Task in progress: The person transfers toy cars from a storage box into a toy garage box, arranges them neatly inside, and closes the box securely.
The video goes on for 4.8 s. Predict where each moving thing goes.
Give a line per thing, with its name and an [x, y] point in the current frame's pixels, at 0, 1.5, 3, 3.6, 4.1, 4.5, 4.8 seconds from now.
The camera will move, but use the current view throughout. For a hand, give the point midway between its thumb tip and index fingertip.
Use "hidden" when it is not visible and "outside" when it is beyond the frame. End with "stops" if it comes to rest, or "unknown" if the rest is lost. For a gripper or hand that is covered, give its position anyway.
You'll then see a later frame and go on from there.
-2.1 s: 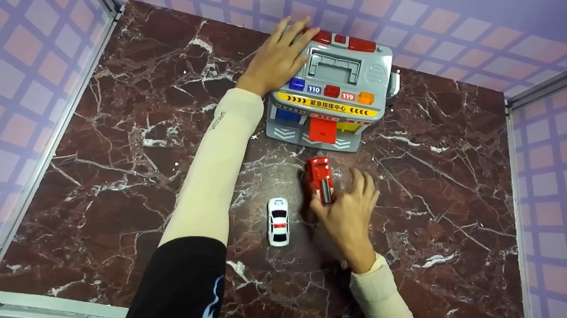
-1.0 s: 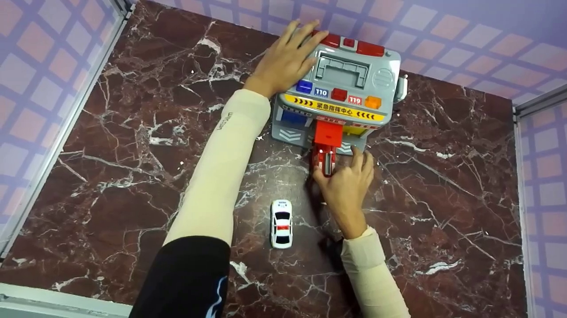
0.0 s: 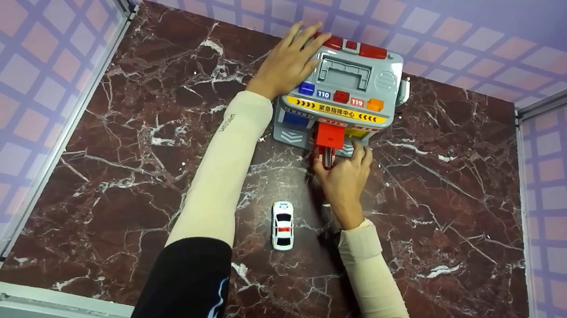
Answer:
right hand: [324, 158] [321, 145] [320, 156] [325, 154] [332, 150] [333, 146] [334, 144]

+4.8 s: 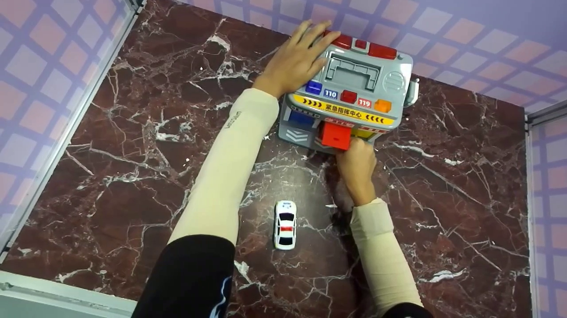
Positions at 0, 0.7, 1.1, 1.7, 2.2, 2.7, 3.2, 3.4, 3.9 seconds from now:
red toy garage door: [336, 136] [336, 136] [336, 136] [336, 136] [333, 137] [329, 132] [328, 129] stops
right hand: [340, 144] [343, 140] [345, 138] [360, 133] [344, 101] [341, 99] [341, 100] [342, 97] [343, 95]

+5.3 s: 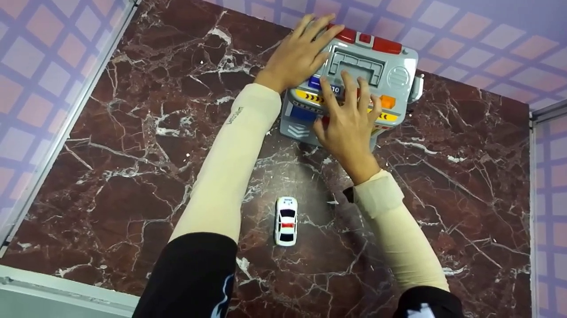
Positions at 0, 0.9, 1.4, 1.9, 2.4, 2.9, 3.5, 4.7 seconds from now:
white toy police car: [286, 221] [286, 221] [286, 221] [286, 220] [285, 219] [290, 210] [298, 188] [302, 155]
right hand: [319, 93] [314, 158] [292, 222] [281, 238] [282, 237] [288, 228] [295, 207] [295, 174]

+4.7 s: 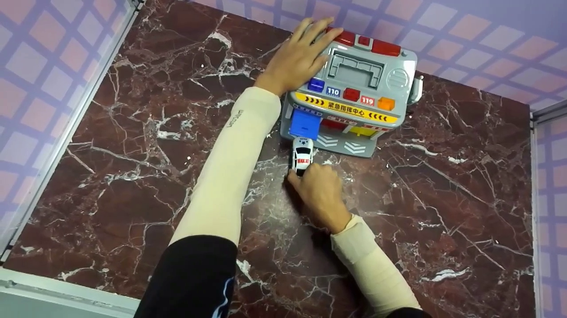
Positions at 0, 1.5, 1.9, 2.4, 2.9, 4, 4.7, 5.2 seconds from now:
white toy police car: [302, 157] [300, 146] [300, 145] [300, 143] [298, 141] hidden hidden hidden
right hand: [296, 176] [293, 159] [294, 155] [295, 152] [295, 147] [297, 135] [300, 130] [302, 129]

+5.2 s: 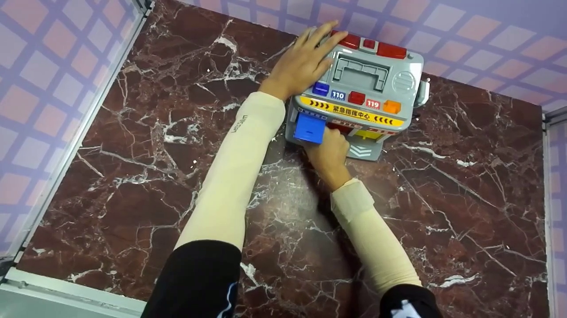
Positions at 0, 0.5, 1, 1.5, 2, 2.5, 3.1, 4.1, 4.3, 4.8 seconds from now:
right hand: [307, 132] [307, 134] [313, 137] [318, 136] [320, 133] [323, 135] [323, 135] [327, 103] [321, 101] [318, 100]

